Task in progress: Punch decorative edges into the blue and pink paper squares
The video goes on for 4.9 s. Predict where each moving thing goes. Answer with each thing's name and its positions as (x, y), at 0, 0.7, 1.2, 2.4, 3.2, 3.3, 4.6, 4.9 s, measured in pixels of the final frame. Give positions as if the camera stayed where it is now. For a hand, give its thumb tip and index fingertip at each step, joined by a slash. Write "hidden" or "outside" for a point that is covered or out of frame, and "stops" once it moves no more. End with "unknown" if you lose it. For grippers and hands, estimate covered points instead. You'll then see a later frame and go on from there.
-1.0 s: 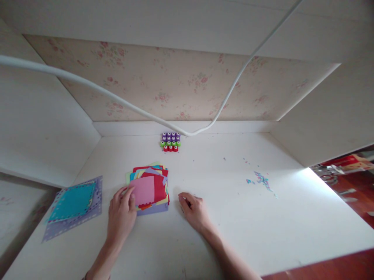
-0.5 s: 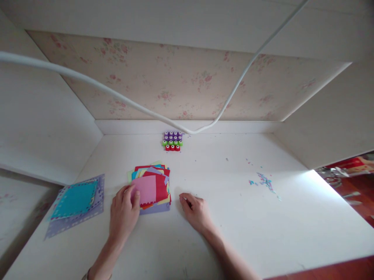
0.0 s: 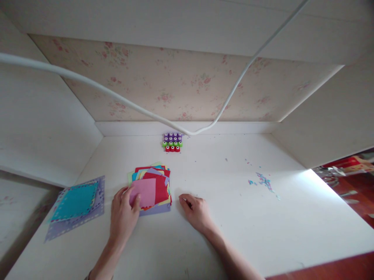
pink paper square: (144, 193) (176, 188) (188, 185) (188, 195) (182, 188) (181, 187) stops
small red craft punch: (178, 149) (178, 149) (178, 149) (177, 148) (186, 157) (193, 163) (196, 186) (196, 186)
left hand: (138, 195)/(133, 188) (166, 185)/(161, 177) (170, 187)/(172, 183) (180, 201)/(182, 187) (177, 197)/(181, 191) (175, 195)/(180, 191) (176, 193)/(179, 188) (176, 191)/(177, 188)
right hand: (183, 199)/(179, 201) (192, 184)/(188, 182) (199, 183)/(197, 180) (176, 148)/(173, 142) (187, 157)/(186, 156) (193, 163)/(193, 162) (197, 189)/(196, 183) (197, 190)/(195, 183)

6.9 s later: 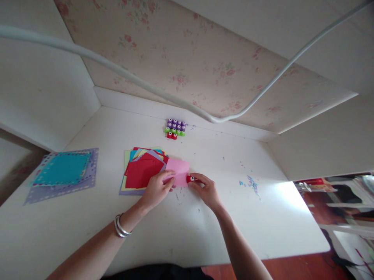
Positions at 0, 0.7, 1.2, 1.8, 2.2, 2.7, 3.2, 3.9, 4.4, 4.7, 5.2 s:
pink paper square: (178, 173) (176, 172) (175, 175) (173, 171) (174, 170) (171, 169) (179, 174) (182, 172) stops
small red craft punch: (191, 179) (190, 180) (190, 180) (192, 179) (193, 178) (195, 176) (189, 179) (185, 184) (184, 186) (186, 187) (192, 191)
left hand: (175, 178)/(176, 173) (177, 179)/(176, 171) (175, 179)/(176, 172) (172, 175)/(172, 169) (174, 175)/(172, 170) (177, 181)/(175, 172) (184, 189)/(181, 179) (183, 191)/(186, 184) (185, 193)/(185, 187) (186, 193)/(187, 187) (192, 199)/(192, 192)
right hand: (191, 183)/(190, 176) (192, 180)/(190, 176) (191, 179)/(189, 176) (196, 175)/(191, 174) (197, 175)/(193, 173) (200, 176)/(197, 172) (195, 177)/(191, 175) (191, 183)/(188, 179) (188, 184)/(187, 182) (191, 185)/(190, 184) (194, 197)/(193, 186)

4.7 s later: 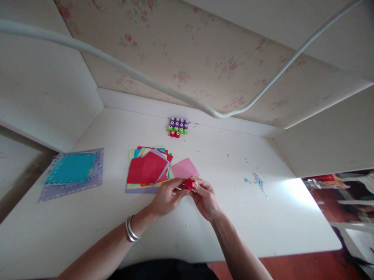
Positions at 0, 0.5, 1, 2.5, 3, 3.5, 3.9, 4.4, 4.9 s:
small red craft punch: (190, 184) (196, 188) (216, 217) (205, 178) (205, 178) (202, 178) (200, 180) (196, 180) (197, 177)
left hand: (190, 190)/(191, 185) (196, 196)/(197, 189) (212, 226)/(216, 203) (182, 171)/(183, 171) (184, 176)/(182, 173) (185, 176)/(182, 173) (182, 173)/(180, 173) (181, 173)/(178, 167) (182, 175)/(179, 173)
right hand: (195, 183)/(194, 181) (198, 194)/(197, 183) (223, 232)/(224, 203) (207, 180)/(205, 176) (207, 180)/(205, 175) (204, 182)/(203, 174) (202, 183)/(201, 177) (197, 185)/(198, 178) (198, 182)/(199, 176)

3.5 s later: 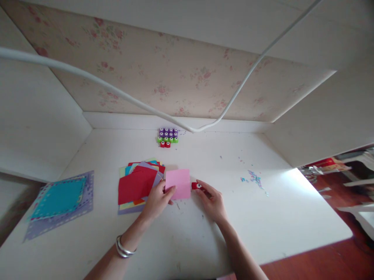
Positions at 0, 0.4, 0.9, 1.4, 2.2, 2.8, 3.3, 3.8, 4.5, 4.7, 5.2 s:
pink paper square: (178, 184) (176, 182) (170, 181) (173, 183) (171, 185) (174, 187) (184, 204) (184, 207) (183, 211) stops
small red craft punch: (196, 186) (194, 188) (189, 188) (189, 186) (189, 186) (188, 185) (194, 194) stops
left hand: (177, 187)/(175, 184) (174, 184)/(173, 184) (172, 184)/(170, 178) (172, 186)/(171, 185) (177, 191)/(172, 182) (182, 193)/(179, 187) (193, 231)/(190, 235) (193, 223)/(193, 207) (194, 231)/(193, 210) stops
right hand: (198, 190)/(196, 182) (196, 191)/(195, 184) (190, 194)/(191, 187) (190, 191)/(192, 184) (190, 190)/(190, 185) (190, 190)/(190, 184) (198, 198)/(193, 190) (195, 192)/(191, 193) (194, 190)/(192, 191) (196, 187)/(194, 190) (193, 192)/(191, 192)

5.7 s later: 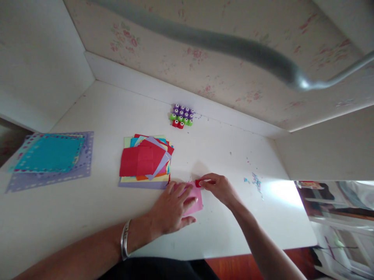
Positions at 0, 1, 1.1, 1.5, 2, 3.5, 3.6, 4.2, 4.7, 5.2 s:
small red craft punch: (199, 184) (200, 184) (200, 185) (204, 186) (207, 185) (238, 164) stops
small red craft punch: (181, 125) (181, 125) (181, 125) (181, 125) (181, 125) (181, 125) (181, 125) (181, 125) (181, 125) (186, 137)
left hand: (196, 221)/(197, 199) (195, 218)/(198, 199) (195, 217)/(198, 199) (193, 216)/(200, 200) (194, 217)/(199, 201) (191, 207)/(196, 195) (191, 207)/(196, 194) (193, 207)/(197, 195) (184, 195)/(189, 187) (184, 193)/(187, 179)
right hand: (201, 183)/(199, 183) (201, 183)/(200, 183) (203, 184)/(200, 184) (208, 186)/(203, 183) (210, 189)/(204, 184) (244, 166)/(236, 161) (245, 165)/(235, 160) (225, 162)/(216, 155) (170, 141)/(167, 136) (188, 139)/(185, 137)

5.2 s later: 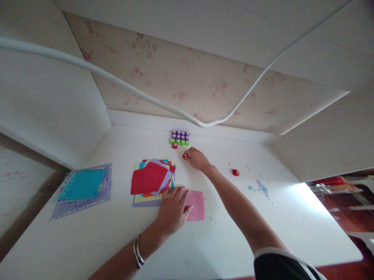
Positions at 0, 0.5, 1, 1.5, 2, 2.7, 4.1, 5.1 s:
small red craft punch: (185, 156) (209, 188) (209, 190) (205, 188) (205, 190) (202, 194) (203, 197) (203, 198)
left hand: (190, 206)/(191, 192) (189, 201)/(193, 195) (193, 196)/(191, 191) (192, 200)/(191, 191) (192, 201)/(191, 191) (192, 202)/(193, 189) (200, 220)/(201, 207) (201, 223)/(200, 208)
right hand: (187, 157)/(184, 156) (212, 188)/(211, 185) (212, 194)/(210, 186) (208, 192)/(205, 185) (208, 193)/(204, 186) (205, 198)/(199, 192) (205, 196)/(202, 195) (203, 196)/(203, 196)

